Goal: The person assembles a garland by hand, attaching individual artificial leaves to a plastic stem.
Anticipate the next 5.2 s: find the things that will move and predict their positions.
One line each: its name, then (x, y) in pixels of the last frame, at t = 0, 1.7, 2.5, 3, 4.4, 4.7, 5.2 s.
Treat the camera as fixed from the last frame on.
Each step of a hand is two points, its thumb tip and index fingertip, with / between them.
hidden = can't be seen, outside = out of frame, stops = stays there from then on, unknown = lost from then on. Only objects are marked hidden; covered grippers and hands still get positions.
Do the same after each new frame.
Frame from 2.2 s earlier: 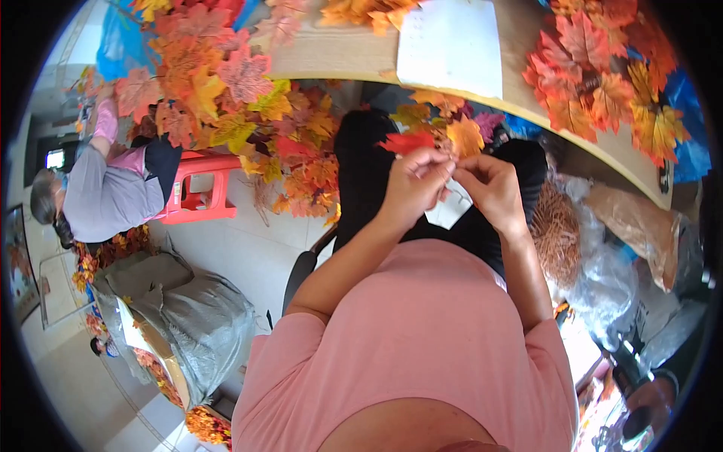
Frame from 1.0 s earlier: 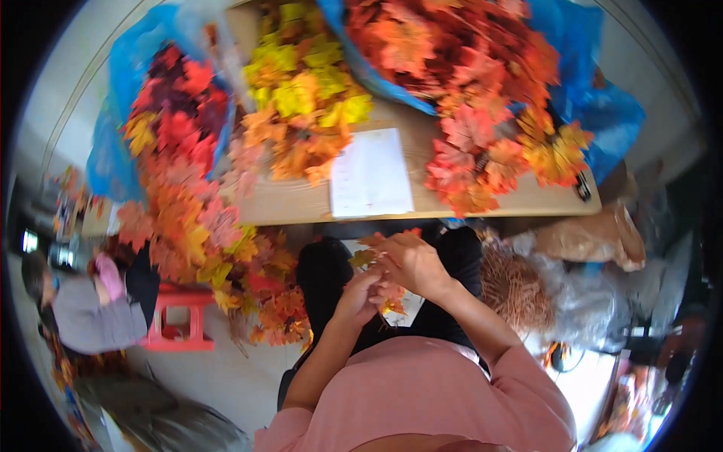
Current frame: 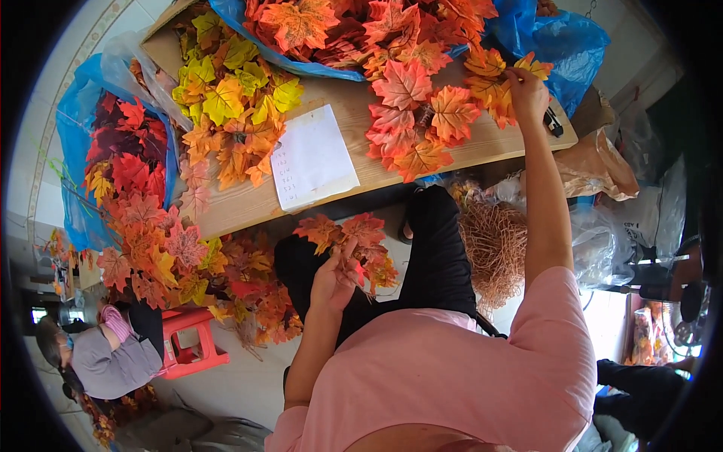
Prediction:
artificial leaf garland on brown stem: (355, 249) (341, 244) (353, 231) (339, 261) (350, 252) (344, 250) (334, 243)
yellow-orange maple leaf sprig: (508, 81) (367, 286) (378, 255) (352, 269) (339, 233) (334, 232) (315, 225)
orange maple leaf sprig: hidden hidden hidden hidden (247, 143) (223, 146) (353, 268)
left hand: (335, 247)/(345, 244) (339, 252)/(348, 250) (355, 267)/(353, 259) (341, 255)/(348, 251) (340, 256)/(346, 256) (336, 255)/(338, 256) (328, 244)/(335, 240)
right hand: (509, 72)/(513, 72) (359, 263)/(358, 259) (366, 236)/(367, 231) (324, 231)/(324, 227) (246, 122)/(245, 116) (236, 128)/(236, 126) (363, 256)/(361, 250)

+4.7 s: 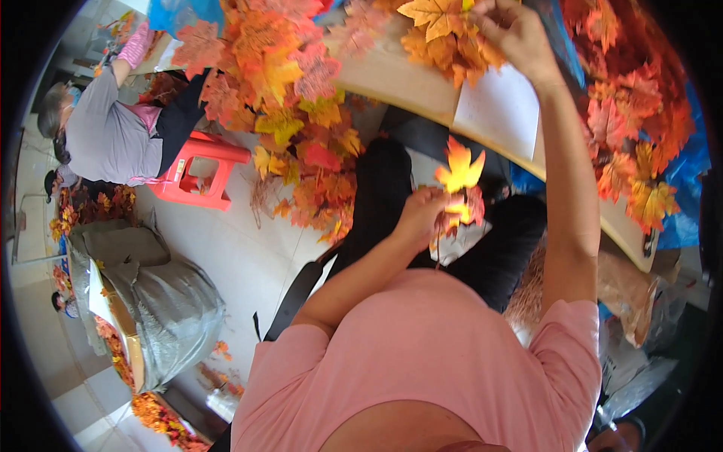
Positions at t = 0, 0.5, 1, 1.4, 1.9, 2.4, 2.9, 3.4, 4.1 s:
artificial leaf garland on brown stem: (458, 194) (461, 183) (474, 186) (476, 185) (479, 194) (477, 190) (474, 189) (465, 171) (451, 186)
yellow-orange maple leaf sprig: (460, 172) (457, 154) (478, 169) (482, 168) (491, 186) (511, 162) (499, 168) (489, 166) hidden
orange maple leaf sprig: (445, 18) (466, 218) (463, 232) (463, 233) (465, 238) (472, 218) (468, 198) (444, 153) hidden
left hand: (448, 192)/(447, 194) (452, 179)/(460, 180) (457, 187)/(467, 190) (460, 187)/(469, 190) (463, 196)/(470, 202) (450, 209)/(456, 208) (449, 216)/(466, 222) (466, 193)/(473, 201) (469, 207)/(476, 213)
right hand: (476, 18)/(474, 16) (481, 215)/(484, 209) (465, 211)/(465, 206) (466, 210)/(465, 206) (466, 210)/(464, 205) (480, 190)/(476, 188) (478, 190)/(474, 190) (501, 49)/(499, 49) outside

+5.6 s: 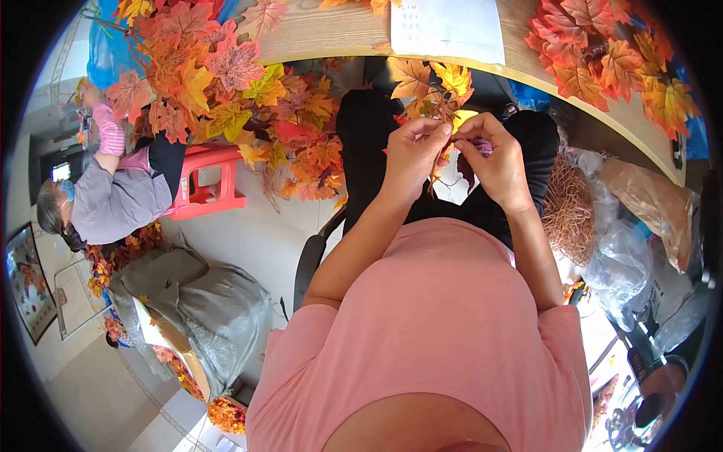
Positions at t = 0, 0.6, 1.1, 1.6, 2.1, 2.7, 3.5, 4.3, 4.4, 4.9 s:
artificial leaf garland on brown stem: (436, 108) (436, 105) (445, 114) (438, 110) (431, 100) (442, 112) (437, 103) (377, 105) (380, 100) (390, 95)
red and purple maple leaf sprig: (474, 158) (472, 178) (438, 135) (432, 83) (433, 67) (451, 96) (438, 68) hidden hidden hidden
red-orange maple leaf sprig: (599, 56) (599, 56) (599, 56) (599, 42) (538, 88) (480, 181) (454, 133) (402, 84) (405, 78) (416, 80)
pale pink maple leaf sprig: hidden hidden hidden hidden hidden hidden (261, 5) (256, 8) (243, 5) (461, 153)
left hand: (448, 125)/(451, 130) (454, 139)/(454, 140) (445, 147)/(449, 146) (434, 123)/(447, 120) (431, 111)/(441, 110) (450, 126)/(459, 126) (451, 153)/(447, 148) (390, 119)/(404, 122) (391, 115)/(404, 118) (391, 112)/(398, 112)
right hand: (461, 142)/(465, 130) (460, 147)/(473, 141) (463, 130)/(465, 125) (608, 49)/(614, 46) (579, 139)/(585, 129) (468, 151)/(467, 147) (460, 124)/(463, 124) outside outside (478, 145)/(482, 144)

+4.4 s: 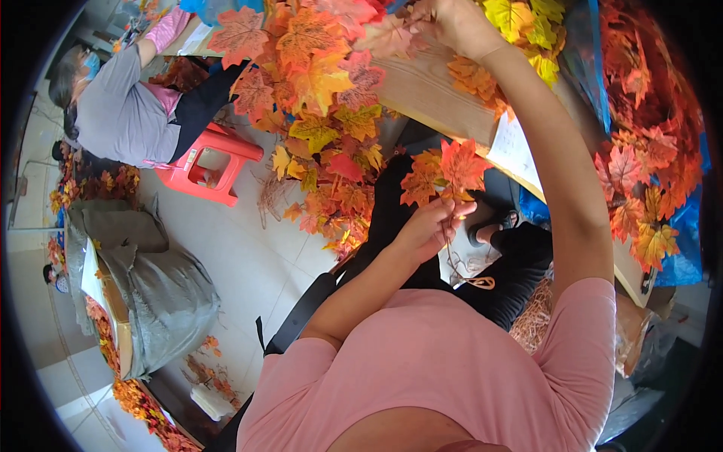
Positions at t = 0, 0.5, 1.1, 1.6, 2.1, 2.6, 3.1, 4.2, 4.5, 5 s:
artificial leaf garland on brown stem: (445, 181) (459, 182) (483, 200) (481, 199) (482, 198) (482, 200) (488, 197) (474, 202) (469, 197) (462, 201)
red-orange maple leaf sprig: (462, 167) (473, 174) (499, 184) (497, 185) (493, 181) (495, 187) (505, 174) hidden hidden hidden
pale pink maple leaf sprig: (390, 36) (503, 250) (493, 256) (490, 255) (490, 257) (489, 257) (487, 239) (487, 188) (483, 193) (469, 189)
yellow-green maple leaf sprig: hidden hidden hidden hidden hidden hidden hidden (546, 65) (519, 29) (528, 26)
left hand: (449, 197)/(458, 204) (454, 196)/(458, 198) (482, 221)/(486, 222) (479, 219)/(484, 220) (477, 219)/(485, 220) (480, 221)/(486, 223) (476, 237)/(473, 219) (471, 220)/(476, 219) (468, 222)/(473, 220) (456, 218)/(463, 221)
right hand: (419, 29)/(416, 23) (511, 246)/(513, 246) (485, 242)/(483, 237) (484, 241)/(483, 236) (486, 241)/(484, 237) (483, 242)/(482, 237) (488, 221)/(486, 219) (551, 141)/(548, 135) (524, 33)/(525, 31) outside

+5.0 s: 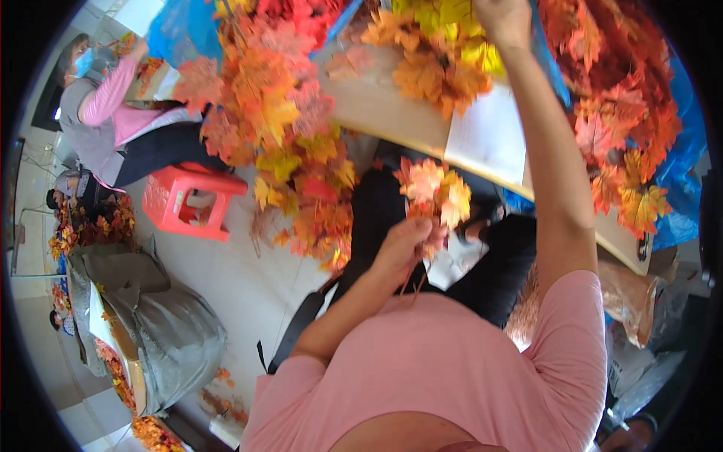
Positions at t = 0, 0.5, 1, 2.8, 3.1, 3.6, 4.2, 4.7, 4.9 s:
artificial leaf garland on brown stem: (433, 203) (449, 194) (450, 202) (462, 209) (462, 197) (468, 200) (461, 201) stops
pale pink maple leaf sprig: (436, 190) (447, 179) (456, 183) hidden hidden hidden hidden hidden hidden
yellow-green maple leaf sprig: (465, 16) (474, 258) (464, 265) (483, 211) (499, 194) (502, 202) (484, 194) stops
yellow-orange maple leaf sprig: (642, 207) (642, 207) (642, 207) (641, 198) (647, 209) (481, 292) (469, 271) stops
left hand: (428, 221)/(437, 222) (449, 217)/(454, 215) (451, 223)/(454, 222) (449, 224)/(449, 220) (458, 214)/(461, 212) (465, 219)/(467, 218) (456, 218)/(460, 219) stops
right hand: outside (483, 246)/(484, 240) (458, 243)/(460, 238) (645, 186)/(647, 187) (663, 214)/(666, 211) (478, 259)/(481, 260) (464, 241)/(464, 233) stops

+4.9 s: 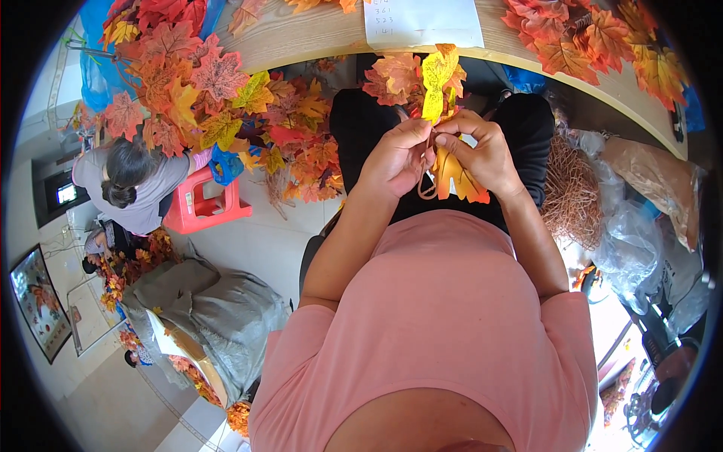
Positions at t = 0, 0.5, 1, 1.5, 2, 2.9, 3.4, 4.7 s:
yellow-green maple leaf sprig: (436, 81) (450, 91) (461, 69) (466, 56) (438, 95) (457, 100) (463, 103) (465, 111)
yellow-orange maple leaf sprig: (458, 176) (461, 181) (459, 154) (458, 142) (387, 124) (398, 129) (403, 126) (407, 130)
left hand: (426, 120)/(434, 117) (425, 123)/(435, 123) (441, 151)/(440, 140) (410, 128)/(432, 128) (407, 118)/(421, 128) (422, 118)/(439, 120) (423, 121)/(436, 124) (426, 125)/(439, 128)
right hand: (441, 140)/(437, 133) (437, 138)/(430, 139) (453, 113)/(456, 118) (449, 104)/(446, 108) (545, 70)/(543, 65) (614, 11)/(612, 7) (626, 16)/(620, 11) (604, 16)/(609, 5)

